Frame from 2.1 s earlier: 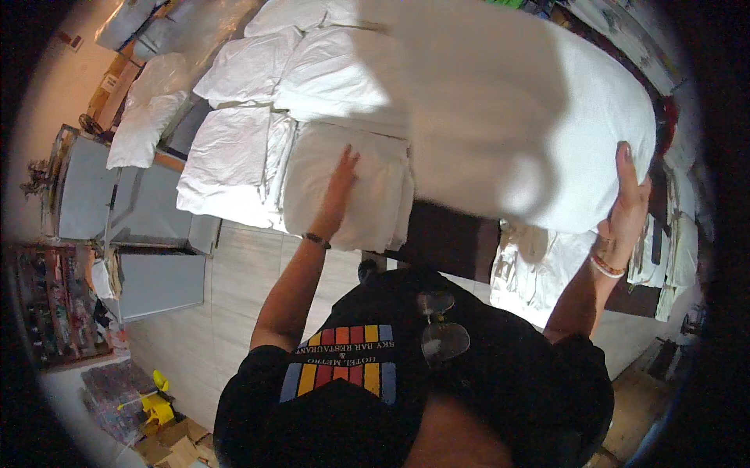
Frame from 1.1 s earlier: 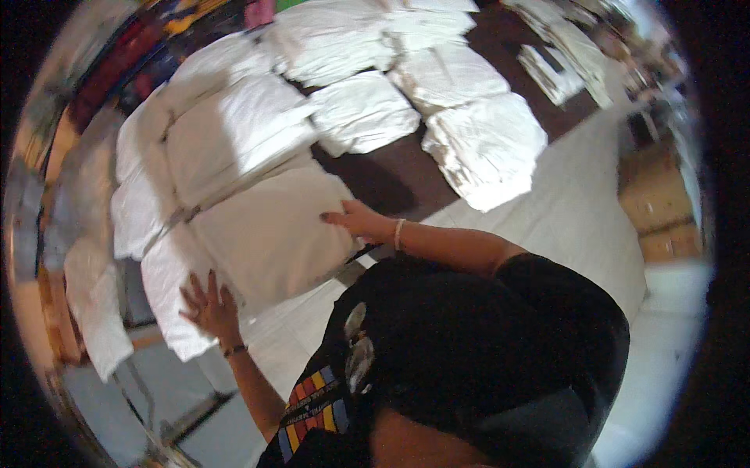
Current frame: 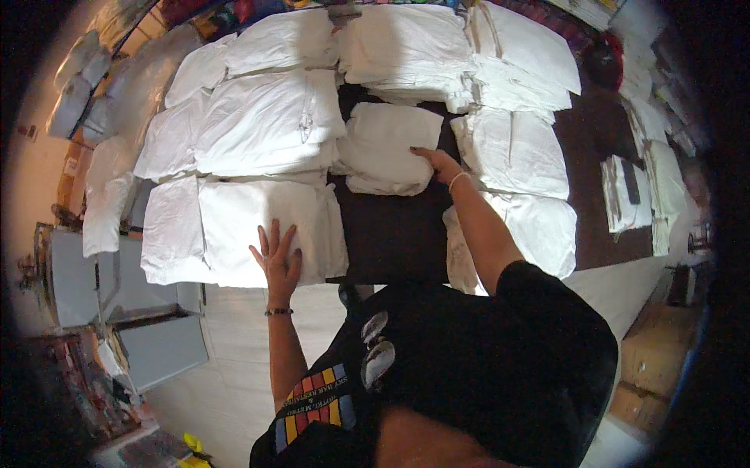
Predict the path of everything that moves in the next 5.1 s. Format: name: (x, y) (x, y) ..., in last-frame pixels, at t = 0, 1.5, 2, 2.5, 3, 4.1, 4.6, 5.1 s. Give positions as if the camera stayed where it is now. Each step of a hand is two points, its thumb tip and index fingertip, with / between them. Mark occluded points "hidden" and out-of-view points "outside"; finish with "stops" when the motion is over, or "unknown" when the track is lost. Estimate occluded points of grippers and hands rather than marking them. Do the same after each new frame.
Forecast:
small bundle of folded white linen: (390, 146) (181, 219) (175, 217) (173, 219) (164, 227) stops
folded white towel: (527, 44) (527, 44) (527, 44) (527, 44) (527, 44) (524, 9) (404, 152) outside
left hand: (295, 254)/(293, 228) (198, 280)/(205, 264) (159, 259)/(147, 266) (155, 263)/(136, 274) (275, 215)/(263, 195) (273, 223)/(261, 203) (384, 212)/(376, 157) outside
right hand: (411, 160)/(414, 152) (208, 226)/(214, 205) (196, 262)/(202, 219) (318, 178)/(316, 174) (508, 78)/(517, 57) (545, 28)/(553, 20) (464, 56)/(455, 38) (454, 94)/(458, 80)

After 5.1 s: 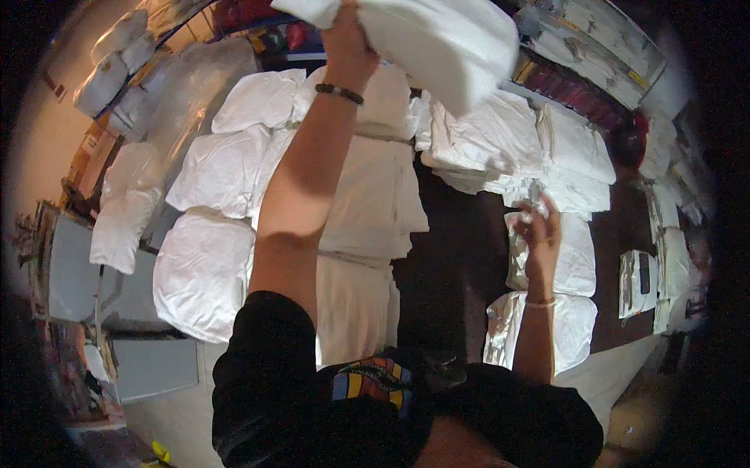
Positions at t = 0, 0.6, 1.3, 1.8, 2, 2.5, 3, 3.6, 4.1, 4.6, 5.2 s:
folded white towel: (428, 41) (354, 88) stops
folded white towel: (574, 140) (574, 140) (572, 147) (598, 147) (558, 154) (277, 91) (260, 102) (252, 98) stops
folded white towel: hidden hidden hidden hidden hidden (573, 160) (573, 160) (573, 160) (573, 160) (561, 155) (591, 136)
left hand: (360, 3)/outside (334, 102)/(325, 99) (381, 184)/(380, 161) (417, 183)/(415, 156) (485, 235)/(483, 200) (250, 112)/(251, 101) (248, 115)/(239, 114) (351, 176)/(349, 142) (337, 172)/(335, 153) (332, 169)/(334, 151) (341, 169)/(332, 142)
right hand: (539, 214)/(539, 195) (537, 224)/(538, 215) (577, 162)/(577, 138) (629, 137)/(623, 130) (567, 164)/(573, 138) (405, 244)/(399, 226) (416, 263)/(409, 257) (401, 260)/(399, 254) (586, 178)/(591, 176) (590, 173)/(591, 182) (610, 154)/(613, 141)

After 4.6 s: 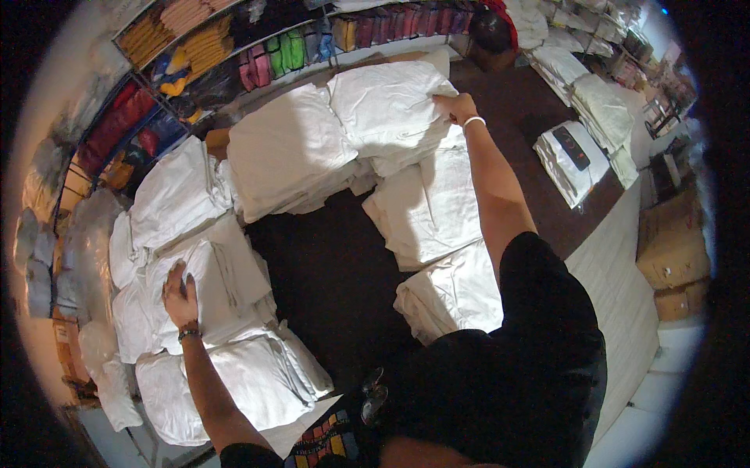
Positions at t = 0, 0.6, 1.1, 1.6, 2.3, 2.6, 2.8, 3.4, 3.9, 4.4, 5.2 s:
folded white towel: (389, 103) (388, 69) (294, 249) (109, 273) (124, 248) stops
left hand: (188, 278)/(182, 263) (193, 275)/(175, 258) (258, 301)/(245, 272) (106, 317)/(109, 307) (169, 281)/(145, 270) (189, 278)/(177, 266) (187, 280)/(175, 269) (186, 282)/(174, 272) (187, 283)/(174, 273) stops
right hand: (432, 97)/(445, 104) (419, 70)/(418, 53) (263, 176)/(247, 131) (236, 247)/(231, 225) (269, 272)/(267, 268) (349, 160)/(350, 149) (421, 117)/(439, 117) (437, 98)/(475, 88) (287, 196)/(265, 159) (270, 142)/(277, 124) (296, 106)/(317, 84)

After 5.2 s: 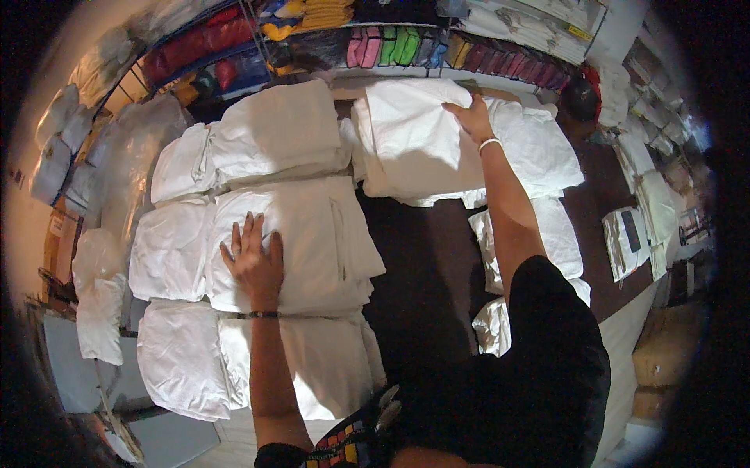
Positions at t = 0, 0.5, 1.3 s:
folded white sheet: (420, 135) (424, 144) (523, 248)
left hand: (274, 236)/(260, 218) (278, 235)/(259, 210) (541, 340)/(579, 327)
right hand: (445, 102)/(466, 92) (448, 133)/(453, 108) (525, 172)/(536, 166)

